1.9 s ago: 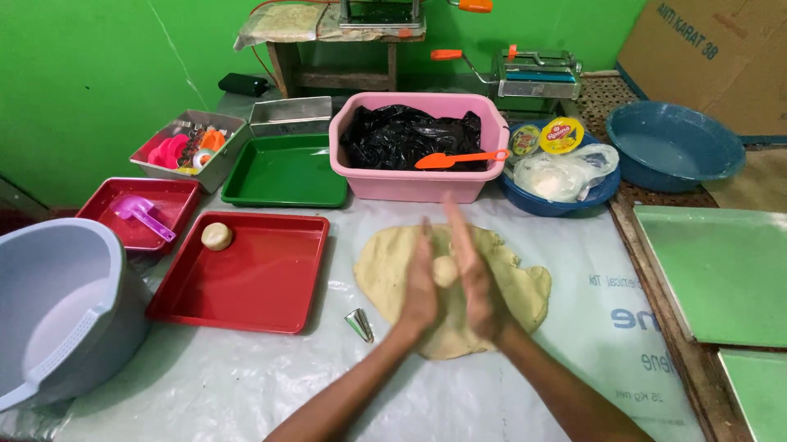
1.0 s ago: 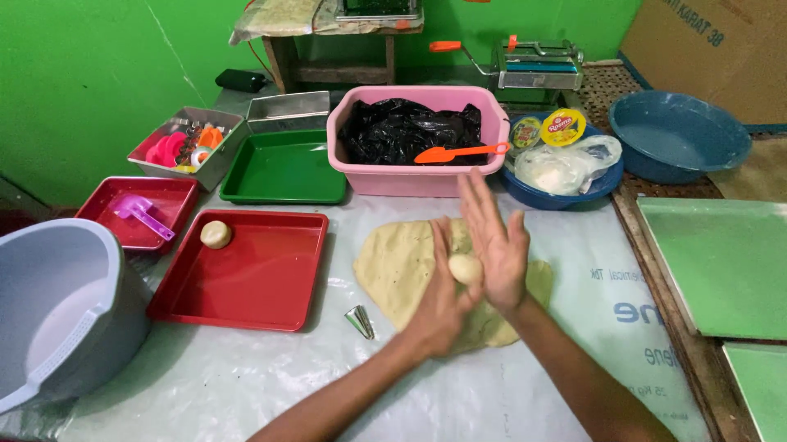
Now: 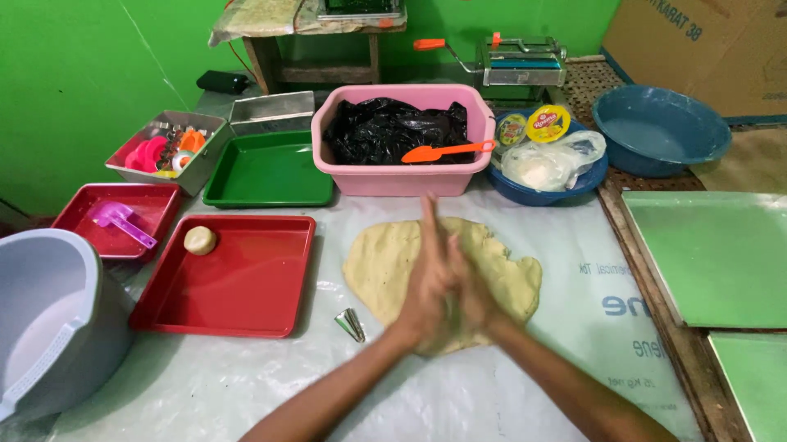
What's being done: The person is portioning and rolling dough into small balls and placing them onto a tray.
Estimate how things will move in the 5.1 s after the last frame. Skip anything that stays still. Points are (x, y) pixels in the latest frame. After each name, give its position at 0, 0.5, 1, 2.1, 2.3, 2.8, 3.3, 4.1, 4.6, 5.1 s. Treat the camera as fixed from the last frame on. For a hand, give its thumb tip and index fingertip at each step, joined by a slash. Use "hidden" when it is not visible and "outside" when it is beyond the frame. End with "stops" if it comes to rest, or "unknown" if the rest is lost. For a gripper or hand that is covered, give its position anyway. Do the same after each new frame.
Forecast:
smooth pale dough ball: (452, 269) (439, 267) (427, 266) (432, 243) (433, 248) (437, 259) (443, 253) stops
left hand: (438, 276)/(420, 199) (440, 236)/(406, 172) (403, 216)/(390, 173) (440, 238)/(412, 209) (442, 242)/(413, 208) (442, 248)/(421, 212) (447, 259)/(425, 210) (447, 258)/(426, 214) (444, 251)/(431, 217) (443, 253)/(426, 214)
right hand: (448, 280)/(449, 215) (448, 253)/(420, 237) (445, 250)/(430, 210) (421, 260)/(427, 236) (418, 267)/(416, 220) (421, 275)/(415, 241) (426, 273)/(420, 237) (421, 273)/(423, 246) stops

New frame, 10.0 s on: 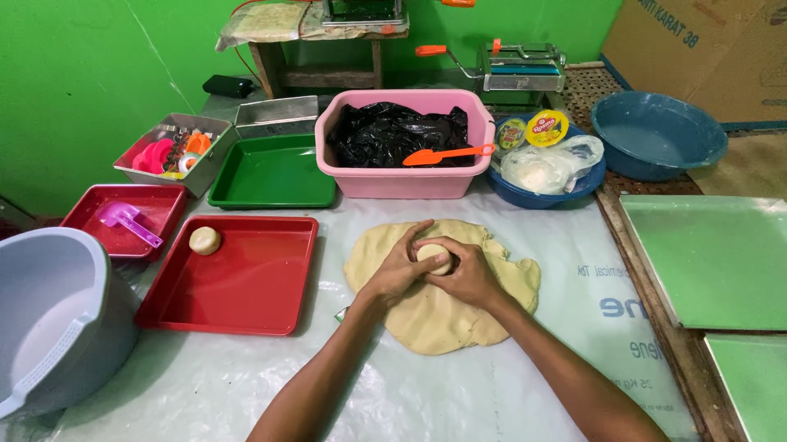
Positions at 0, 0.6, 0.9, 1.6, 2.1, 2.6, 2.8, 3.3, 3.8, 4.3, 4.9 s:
left hand: (444, 262)/(431, 223) (441, 261)/(429, 226) (441, 257)/(429, 225) (445, 269)/(428, 225) (431, 236)/(426, 221) (451, 261)/(432, 220) (453, 264)/(436, 220) (446, 272)/(431, 221) (450, 269)/(433, 220) (453, 268)/(434, 220) (431, 242)/(417, 217)
right hand: (423, 276)/(420, 246) (419, 281)/(414, 251) (417, 286)/(412, 253) (422, 279)/(420, 250) (415, 279)/(422, 247) (427, 261)/(419, 240) (430, 260)/(417, 244) (425, 266)/(411, 247) (436, 265)/(418, 238) (435, 272)/(419, 237) (425, 267)/(430, 236)

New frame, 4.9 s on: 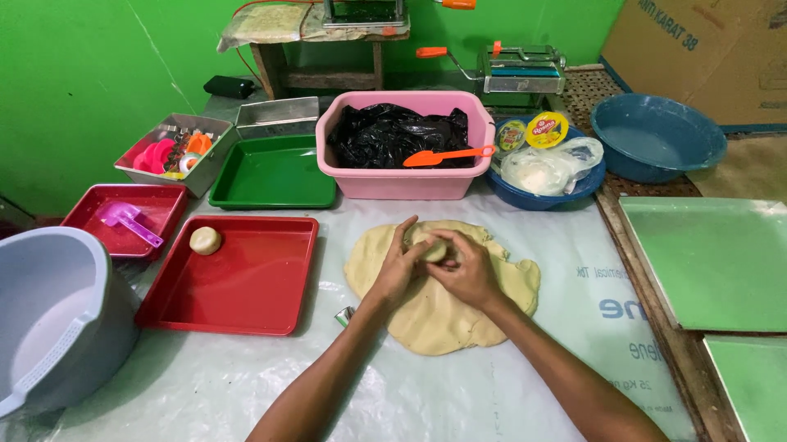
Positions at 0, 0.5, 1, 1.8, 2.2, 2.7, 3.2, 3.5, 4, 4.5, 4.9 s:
left hand: (431, 242)/(417, 217) (433, 244)/(421, 214) (431, 248)/(418, 220) (430, 246)/(411, 219) (444, 264)/(419, 214) (440, 260)/(420, 216) (439, 255)/(421, 219) (438, 255)/(422, 219) (442, 257)/(423, 215) (439, 248)/(423, 218) (445, 260)/(427, 218)
right hand: (424, 267)/(430, 236) (424, 267)/(425, 234) (418, 268)/(424, 237) (419, 268)/(422, 235) (424, 267)/(421, 235) (417, 274)/(420, 247) (417, 270)/(426, 237) (416, 273)/(417, 243) (420, 274)/(422, 240) (419, 277)/(420, 243) (416, 277)/(414, 245)

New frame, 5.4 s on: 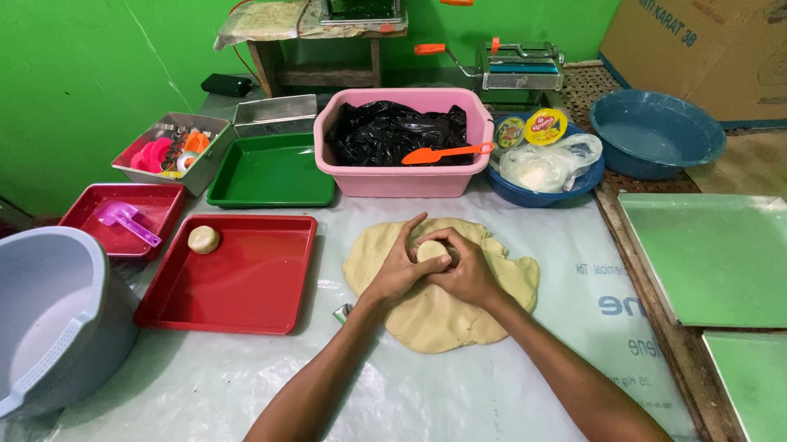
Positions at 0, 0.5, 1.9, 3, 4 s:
smooth pale dough ball: (432, 254) (433, 257) (457, 251) (410, 155) (255, 228)
left hand: (447, 263)/(425, 216) (433, 243)/(422, 216) (467, 248)/(443, 208) (644, 264)/(625, 214) (620, 276)/(611, 212)
right hand: (426, 276)/(422, 239) (414, 274)/(414, 237) (445, 273)/(444, 230) (407, 173)/(410, 148) (420, 144)/(433, 125)

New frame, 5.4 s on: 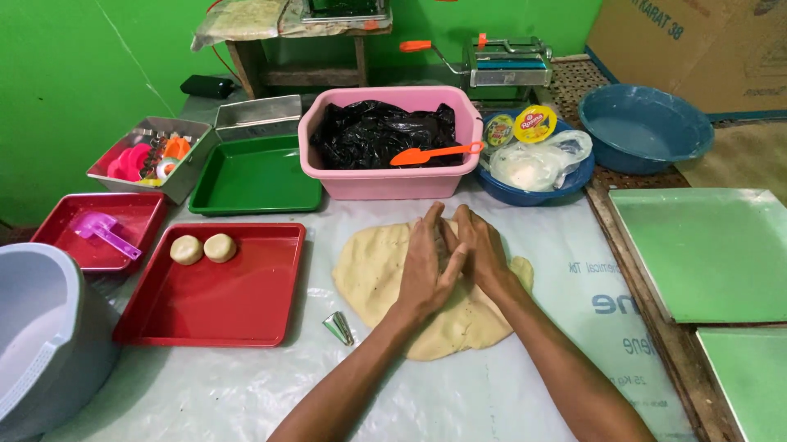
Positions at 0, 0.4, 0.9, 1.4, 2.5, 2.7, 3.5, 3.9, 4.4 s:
small rough lump of dough: hidden (453, 237) (447, 240) (450, 242) (400, 248) (410, 251) (421, 253) stops
left hand: (464, 248)/(437, 206) (462, 249)/(425, 203) (462, 247)/(429, 205) (457, 241)/(426, 202) (369, 216)/(408, 203) (410, 230)/(421, 209) (421, 222)/(425, 220) (397, 219)/(416, 210) (404, 223)/(411, 206)
right hand: (447, 232)/(458, 225) (441, 224)/(456, 234) (457, 211)/(462, 236) (491, 202)/(480, 225) (418, 236)/(405, 223) (418, 237)/(411, 223) (450, 227)/(439, 228) (421, 250)/(418, 233) (425, 238)/(426, 245)

